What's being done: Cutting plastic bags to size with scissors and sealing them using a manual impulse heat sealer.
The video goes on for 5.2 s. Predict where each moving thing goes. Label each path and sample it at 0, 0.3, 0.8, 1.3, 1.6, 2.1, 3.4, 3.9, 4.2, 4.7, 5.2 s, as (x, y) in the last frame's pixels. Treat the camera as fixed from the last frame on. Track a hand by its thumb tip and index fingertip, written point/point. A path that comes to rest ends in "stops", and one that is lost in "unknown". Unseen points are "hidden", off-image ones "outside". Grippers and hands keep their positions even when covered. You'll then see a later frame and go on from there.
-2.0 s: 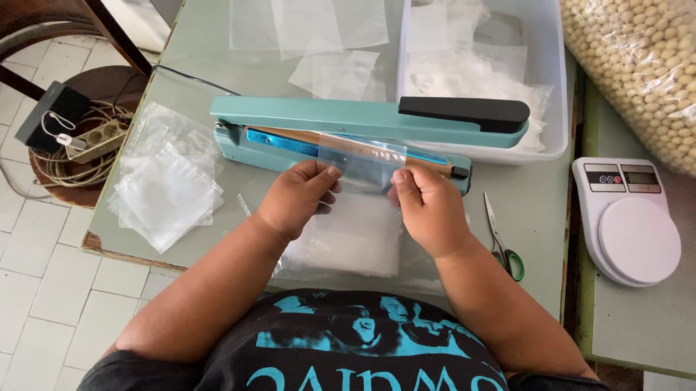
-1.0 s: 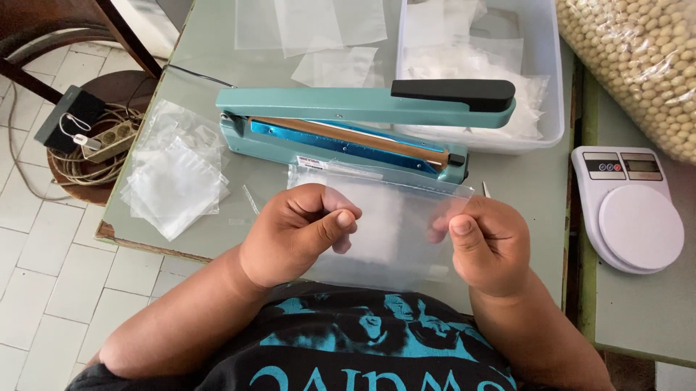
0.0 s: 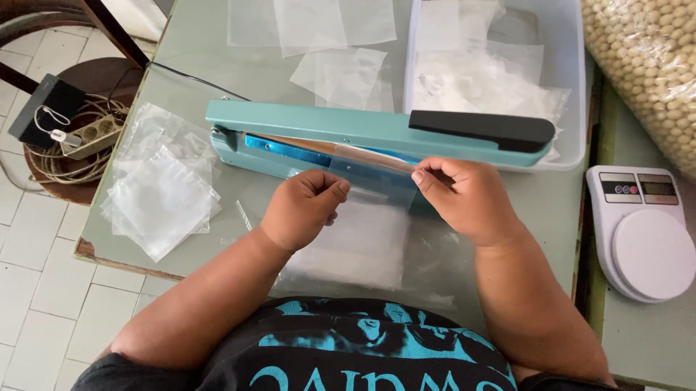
clear plastic bag: (372, 182) (374, 182) (378, 183) (374, 179) (374, 185) (373, 187) (377, 198) (369, 217) (384, 228) (404, 229) (378, 198)
left hand: (344, 183)/(345, 194) (337, 176)/(331, 170) (336, 180)/(336, 166) (341, 183)/(339, 164) (343, 198)/(337, 175) (339, 197)/(344, 173) (327, 186)/(338, 180) (325, 182)/(317, 174) (343, 194)/(337, 189) (351, 199)/(375, 193) (362, 222)/(369, 184)
right hand: (423, 177)/(422, 173) (417, 149)/(426, 165) (428, 156)/(452, 179) (408, 161)/(429, 168) (410, 173)/(416, 160) (395, 188)/(426, 188) (387, 188)/(394, 170) (396, 197)/(388, 195) (406, 225)/(409, 169) (409, 208)/(406, 206) (411, 166)/(415, 169)

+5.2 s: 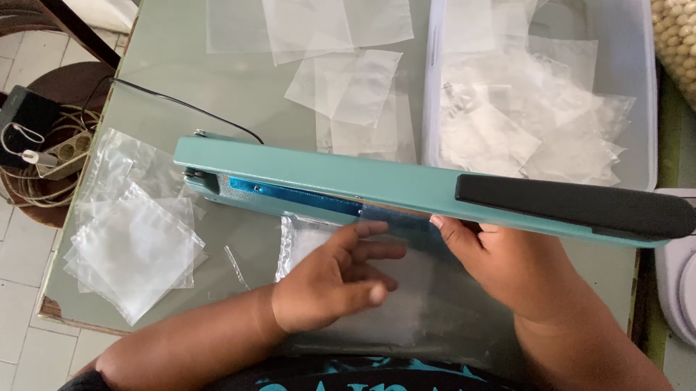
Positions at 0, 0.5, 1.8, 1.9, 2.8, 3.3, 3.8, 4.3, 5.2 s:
clear plastic bag: (397, 255) (389, 265) (380, 268) stops
teal impulse heat sealer: (386, 192) (386, 192) (363, 191) (362, 191) (359, 193) (357, 195) (351, 191) stops
left hand: (378, 292)/(383, 229) (352, 249)/(378, 260) (346, 250)/(371, 263) (345, 250)/(371, 262) (346, 251)/(371, 262) (345, 252)/(371, 259) (347, 258)/(374, 251) stops
right hand: (440, 216)/(444, 217) (510, 336)/(485, 287) (506, 221)/(524, 195) (506, 222)/(524, 197) (505, 233)/(519, 197) (489, 238)/(508, 201) (476, 233)/(504, 197) (472, 231)/(504, 207) (472, 231)/(499, 198)

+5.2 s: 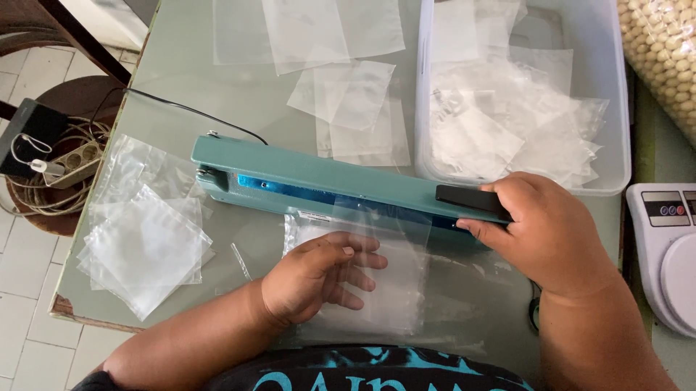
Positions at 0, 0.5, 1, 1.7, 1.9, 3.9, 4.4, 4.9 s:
clear plastic bag: (378, 261) (378, 263) (378, 264) (375, 259) (375, 260) outside outside outside
teal impulse heat sealer: (351, 188) (350, 188) (355, 188) (379, 188) (369, 187) stops
left hand: (350, 249)/(376, 247) (347, 242)/(377, 248) (345, 244)/(376, 246) (343, 240)/(375, 250) (343, 240)/(375, 252) outside outside outside
right hand: (465, 224)/(489, 193) (465, 223)/(488, 192) (473, 227)/(497, 184) (558, 231)/(679, 200) (492, 231)/(516, 277) outside unknown

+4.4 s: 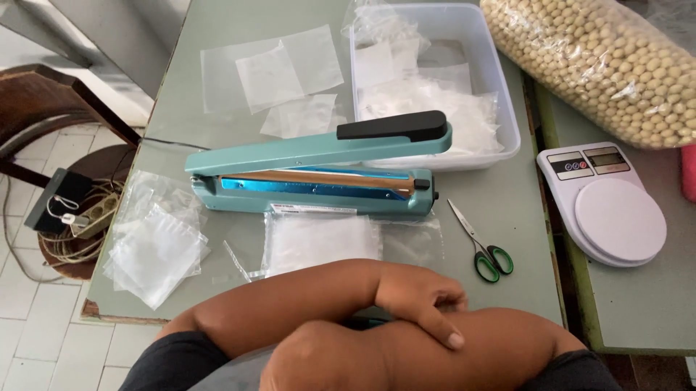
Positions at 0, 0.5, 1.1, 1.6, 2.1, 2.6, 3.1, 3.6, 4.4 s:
clear plastic bag: (225, 377) (247, 374) (220, 376) (311, 290) (366, 238) (347, 188) (242, 111) (259, 107) (200, 121)
green and black scissors: (481, 247) (481, 247) (481, 247) (481, 247) (481, 247) (481, 247) (470, 245) (464, 245) (524, 265)
left hand: (460, 347)/(451, 333) (442, 332)/(412, 329) (462, 335)/(438, 322) (421, 308)/(419, 309) (429, 309)/(389, 201) (373, 204)/(394, 207) (334, 155)/(333, 137) (328, 147)/(317, 138) (308, 164)/(280, 141)

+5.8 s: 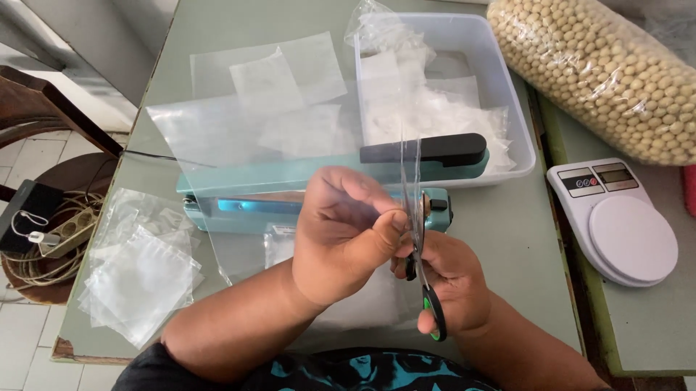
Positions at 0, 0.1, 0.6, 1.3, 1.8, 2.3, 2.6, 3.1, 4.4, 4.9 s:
clear plastic bag: (294, 174) (290, 174) (295, 176) (290, 162) (300, 174) (296, 180) (311, 176) (312, 175) (339, 182) (340, 183)
green and black scissors: (421, 266) (419, 264) (415, 267) (406, 252) (412, 258) (409, 254) (415, 255) (415, 251) (430, 255) (432, 255)
left hand: (397, 222)/(365, 198) (398, 224)/(364, 199) (399, 225)/(372, 204) (389, 215)/(380, 196) (393, 216)/(396, 206) (392, 217)/(395, 208) (400, 224)/(403, 215) (400, 226)/(400, 220) (416, 240)/(416, 236) (415, 242)/(414, 235)
right hand: (427, 326)/(395, 249) (424, 326)/(394, 249) (416, 328)/(391, 252) (395, 315)/(390, 259) (402, 320)/(397, 266) (394, 313)/(391, 269) (398, 314)/(400, 277) (395, 309)/(397, 270) (408, 312)/(405, 243) (407, 312)/(405, 251)

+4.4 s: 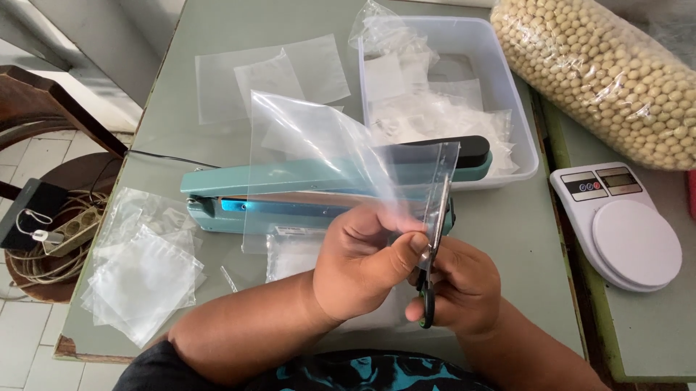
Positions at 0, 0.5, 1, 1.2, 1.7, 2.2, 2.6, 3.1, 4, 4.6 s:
clear plastic bag: (343, 182) (343, 184) (352, 192) (352, 191) (357, 194) (356, 197) (355, 197) (360, 196) (338, 180) (339, 205)
green and black scissors: (433, 256) (435, 257) (440, 258) (438, 256) (442, 257) (443, 259) (444, 260) (446, 257) (474, 239) (500, 274)
left hand: (419, 242)/(419, 237) (418, 243)/(417, 237) (426, 249)/(425, 244) (424, 247)/(424, 243) (428, 252)/(428, 247) (429, 256)/(429, 250) (431, 257)/(428, 253) (428, 256)/(430, 254) (404, 218)/(419, 209) (363, 259)/(383, 243)
right hand: (410, 314)/(408, 244) (409, 314)/(408, 252) (417, 313)/(413, 249) (413, 309)/(412, 250) (417, 309)/(416, 247) (419, 310)/(417, 251) (420, 314)/(417, 257) (422, 311)/(422, 256) (456, 296)/(461, 227) (508, 297)/(505, 282)

